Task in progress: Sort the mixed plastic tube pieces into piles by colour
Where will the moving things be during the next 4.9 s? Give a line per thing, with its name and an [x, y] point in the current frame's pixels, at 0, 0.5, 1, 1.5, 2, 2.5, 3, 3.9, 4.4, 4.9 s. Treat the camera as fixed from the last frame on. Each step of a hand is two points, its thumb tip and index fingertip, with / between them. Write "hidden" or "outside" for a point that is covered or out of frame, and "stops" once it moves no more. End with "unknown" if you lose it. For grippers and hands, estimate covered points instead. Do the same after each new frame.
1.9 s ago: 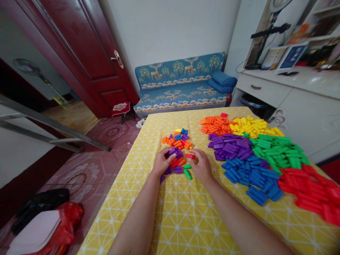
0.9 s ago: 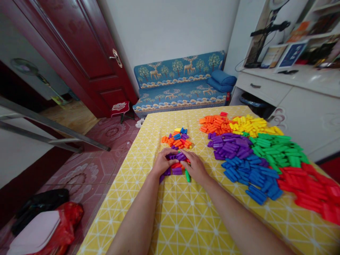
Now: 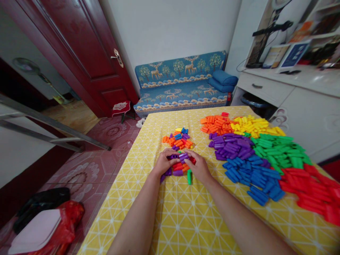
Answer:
purple tube piece: [183, 157] [194, 151] hidden hidden hidden hidden hidden hidden hidden hidden
red tube piece: hidden hidden hidden hidden hidden hidden [176, 154] [186, 149] [182, 152] [180, 153]
orange tube piece: hidden hidden hidden hidden hidden hidden [178, 159] [182, 150] [181, 153] [180, 156]
blue tube pieces: [182, 134] [182, 134] [182, 134] [182, 134] [182, 134] [172, 139] [175, 143] stops
green tube piece: [190, 176] [190, 176] [190, 176] [190, 176] [190, 176] [190, 176] [191, 188] stops
left hand: [180, 160]/[180, 154] [175, 154]/[176, 149] [176, 155]/[176, 150] [175, 154]/[176, 150] [167, 148]/[163, 142] [167, 147]/[167, 139] [172, 151]/[173, 149] [178, 157]/[178, 152] [179, 158]/[180, 155] [179, 160]/[179, 157]
right hand: [187, 160]/[184, 151] [194, 154]/[196, 148] [224, 143]/[224, 141] [205, 146]/[202, 144] [184, 137]/[189, 130] [177, 143]/[175, 137] [174, 165]/[178, 148] [183, 154]/[183, 151] [181, 156]/[180, 153] [180, 157]/[179, 153]

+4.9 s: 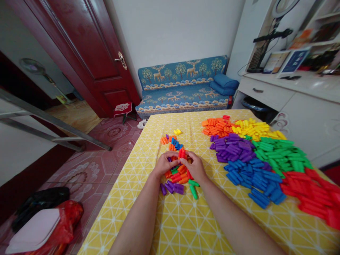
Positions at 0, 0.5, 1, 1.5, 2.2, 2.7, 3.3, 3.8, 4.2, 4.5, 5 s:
red tube piece: [182, 154] [181, 153] [181, 152] [180, 153] [180, 153] [176, 152] [172, 150] [180, 156] [189, 149] [208, 125] [221, 131]
orange tube piece: [182, 157] [181, 160] [181, 160] hidden hidden [183, 152] [190, 153] [190, 154] [190, 155] [190, 156] [188, 157]
left hand: [181, 161]/[181, 158] [180, 160]/[180, 159] [179, 160]/[180, 158] [181, 162]/[182, 157] [183, 162]/[183, 157] [179, 157]/[178, 155] [174, 151]/[176, 153] [179, 156]/[180, 160] [178, 155]/[180, 156] stops
right hand: [181, 158]/[181, 154] [183, 158]/[181, 154] [183, 158]/[181, 154] [182, 158]/[181, 154] [183, 158]/[181, 156] [181, 159]/[178, 155] [188, 154]/[188, 146] [181, 159]/[177, 154] [192, 151]/[190, 148] [204, 128]/[211, 122] [185, 159]/[184, 152]

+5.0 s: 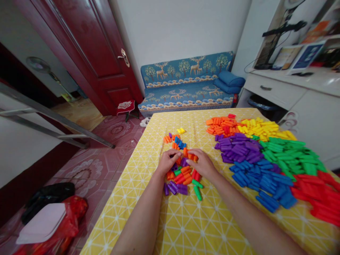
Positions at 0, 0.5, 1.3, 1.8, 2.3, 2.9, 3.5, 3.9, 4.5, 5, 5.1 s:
red tube piece: [226, 130] [226, 130] [226, 130] [226, 130] [226, 130] hidden hidden [228, 131] [233, 125] [306, 188] [303, 197]
orange tube piece: [192, 157] [182, 154] [191, 155] [307, 169] [259, 144] [225, 126] hidden hidden hidden hidden hidden
right hand: [189, 159]/[188, 152] [186, 163]/[184, 150] [194, 157]/[193, 154] [312, 171]/[314, 168] unknown

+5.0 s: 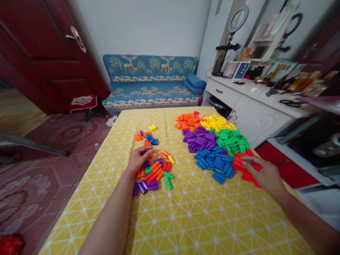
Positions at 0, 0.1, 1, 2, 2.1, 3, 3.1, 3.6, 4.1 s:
blue tube pieces: [152, 140] [152, 140] [152, 140] [152, 140] [152, 140] [159, 145] [158, 145] [159, 148] [168, 150]
yellow tube pieces: [152, 127] [152, 127] [152, 127] [152, 127] [155, 127] [157, 143] [155, 141] [149, 138] [162, 146]
left hand: [153, 151]/[153, 149] [153, 151]/[153, 149] [149, 148]/[153, 149] [156, 133]/[157, 132] [156, 130]/[156, 128] [157, 150]/[161, 139] [157, 147]/[159, 136] [154, 140]/[148, 131] [161, 146]/[165, 141]
right hand: [244, 161]/[241, 159] [243, 168]/[241, 165] [160, 152]/[162, 143] [173, 140]/[169, 140] [173, 140]/[168, 140] [166, 146]/[165, 141] [164, 147]/[164, 140] [164, 147]/[162, 144] [164, 146]/[164, 141]

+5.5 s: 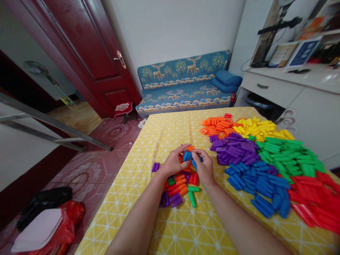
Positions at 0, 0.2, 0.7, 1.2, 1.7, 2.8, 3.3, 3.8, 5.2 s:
blue tube pieces: [191, 159] [193, 160] [197, 157] [196, 160] [256, 171] hidden hidden hidden hidden
left hand: [189, 163]/[191, 145] [190, 164]/[192, 144] [187, 166]/[188, 147] [183, 154]/[183, 148] [182, 154]/[183, 148] [176, 152]/[181, 147] [183, 166]/[186, 152] [181, 159]/[183, 155] [181, 154]/[182, 158]
right hand: [194, 153]/[194, 153] [197, 153]/[197, 152] [202, 150]/[202, 149] [200, 153]/[197, 152] [260, 165]/[260, 165] [191, 163]/[191, 148] [192, 166]/[188, 153] [185, 169]/[182, 158] [187, 163]/[187, 160]

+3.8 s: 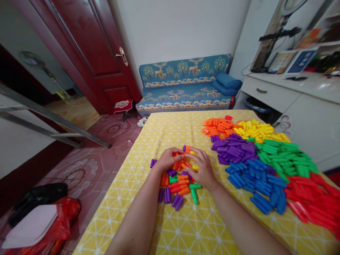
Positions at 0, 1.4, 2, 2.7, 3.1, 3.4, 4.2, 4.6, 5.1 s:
orange tube piece: [186, 161] [188, 157] [206, 132] hidden hidden hidden hidden hidden hidden
orange tube piece: [189, 149] [189, 149] [189, 149] [189, 149] [190, 152] [187, 154] [188, 158] [187, 159] [192, 153]
bunch of orange tube pieces: [176, 154] hidden [177, 150] [177, 149] [171, 151] [177, 160] [176, 150] [176, 150] [178, 146]
left hand: [184, 157]/[185, 154] [184, 152]/[184, 156] [179, 155]/[180, 147] [179, 153]/[179, 143] [176, 154]/[179, 155] [180, 164]/[180, 162] [177, 146]/[175, 147] [174, 150]/[178, 146] [181, 153]/[179, 143]
right hand: [188, 166]/[185, 156] [190, 161]/[189, 158] [204, 134]/[205, 135] [189, 151]/[187, 140] [191, 155]/[189, 148] [188, 159]/[182, 147] [188, 159]/[186, 152] [184, 162]/[184, 157] [191, 153]/[191, 150]

